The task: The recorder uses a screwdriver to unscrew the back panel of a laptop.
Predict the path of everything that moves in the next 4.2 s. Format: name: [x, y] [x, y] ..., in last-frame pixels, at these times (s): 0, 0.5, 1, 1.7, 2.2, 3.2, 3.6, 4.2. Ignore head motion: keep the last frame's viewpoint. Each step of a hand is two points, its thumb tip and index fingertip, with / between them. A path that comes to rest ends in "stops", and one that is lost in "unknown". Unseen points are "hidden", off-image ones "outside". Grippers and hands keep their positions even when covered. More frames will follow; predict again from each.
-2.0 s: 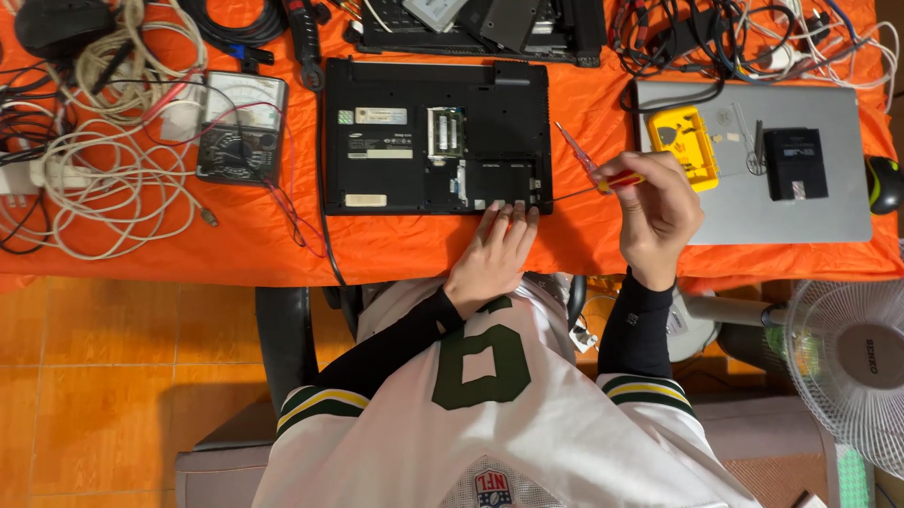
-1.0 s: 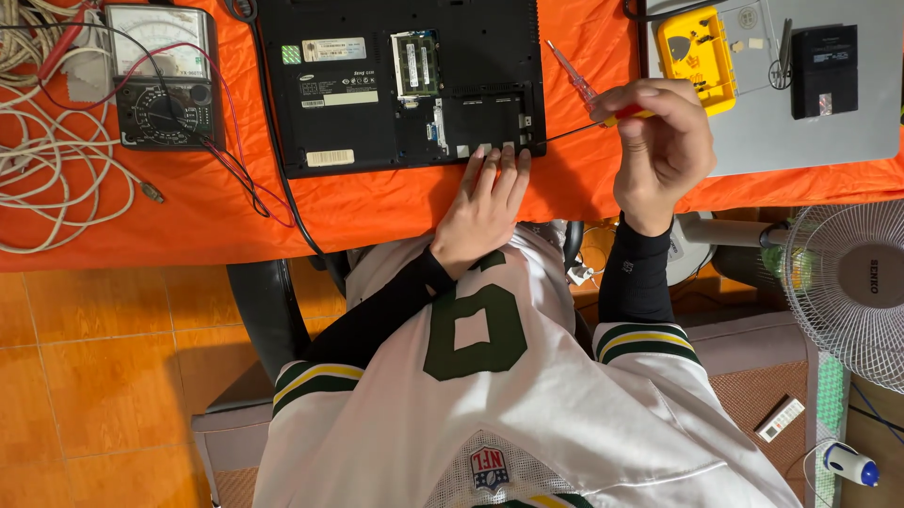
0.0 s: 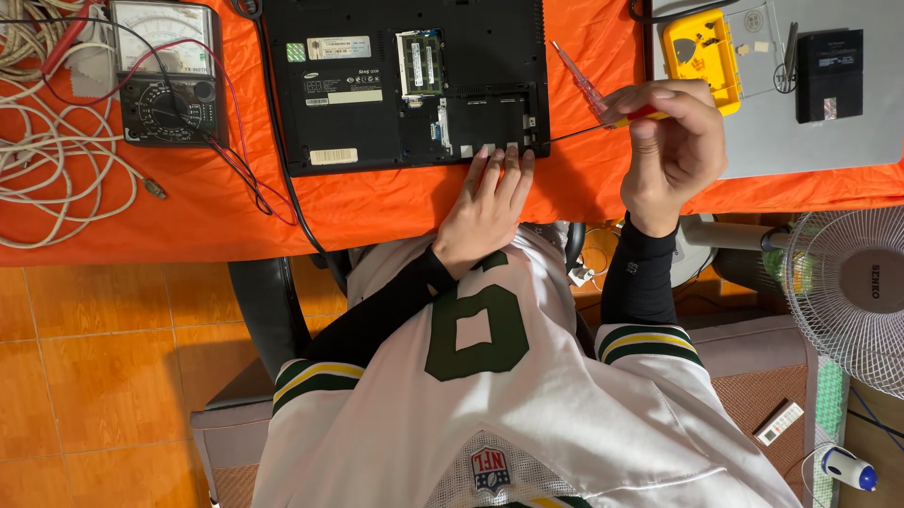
yellow-handled screwdriver with red cap: [610, 124] [718, 33] [611, 64] [610, 75] stops
small clear pink tester screwdriver: [583, 83] [583, 83] [583, 83] [592, 128] [582, 139] [581, 139] [602, 127] [572, 177]
right hand: [637, 115]/[654, 94] [745, 59]/[767, 61] [622, 93]/[619, 86] [607, 137]/[612, 128] [595, 151]/[596, 138] [591, 148]/[594, 137] [630, 140]/[624, 135] [579, 184]/[591, 175]

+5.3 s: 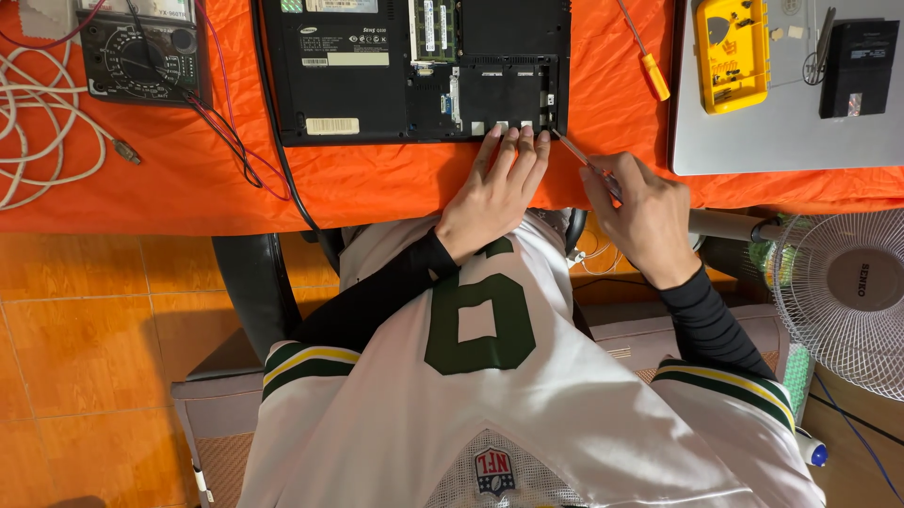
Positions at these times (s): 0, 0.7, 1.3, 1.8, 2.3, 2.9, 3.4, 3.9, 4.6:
yellow-handled screwdriver with red cap: [641, 48] [641, 48] [641, 48] [641, 48] [641, 48] [714, 58] [710, 114] [687, 114] [744, 114]
small clear pink tester screwdriver: [590, 167] [577, 173] [571, 169] [619, 137] [634, 98] [640, 122] stops
left hand: [529, 181]/[540, 132] [527, 181]/[538, 131] [526, 178]/[537, 129] [526, 179]/[537, 131] [529, 180]/[543, 135] [520, 188]/[545, 140] [521, 186]/[542, 142] [519, 184]/[534, 146] [516, 184]/[530, 149]
right hand: [588, 175]/[603, 166] [572, 181]/[588, 177] [568, 177]/[580, 174] [607, 152]/[617, 153] [635, 103]/[646, 87] [706, 76]/[720, 78] [777, 107]/[756, 115] [745, 100]/[724, 107] [812, 119]/[788, 118]

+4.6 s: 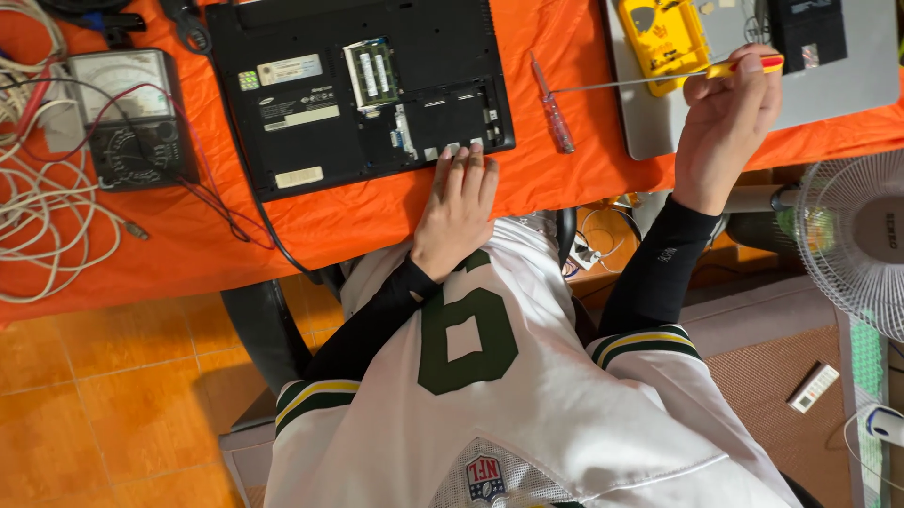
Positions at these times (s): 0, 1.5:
yellow-handled screwdriver with red cap: [684, 76] [783, 97]
right hand: [753, 62]/[730, 68] [847, 93]/[831, 100]

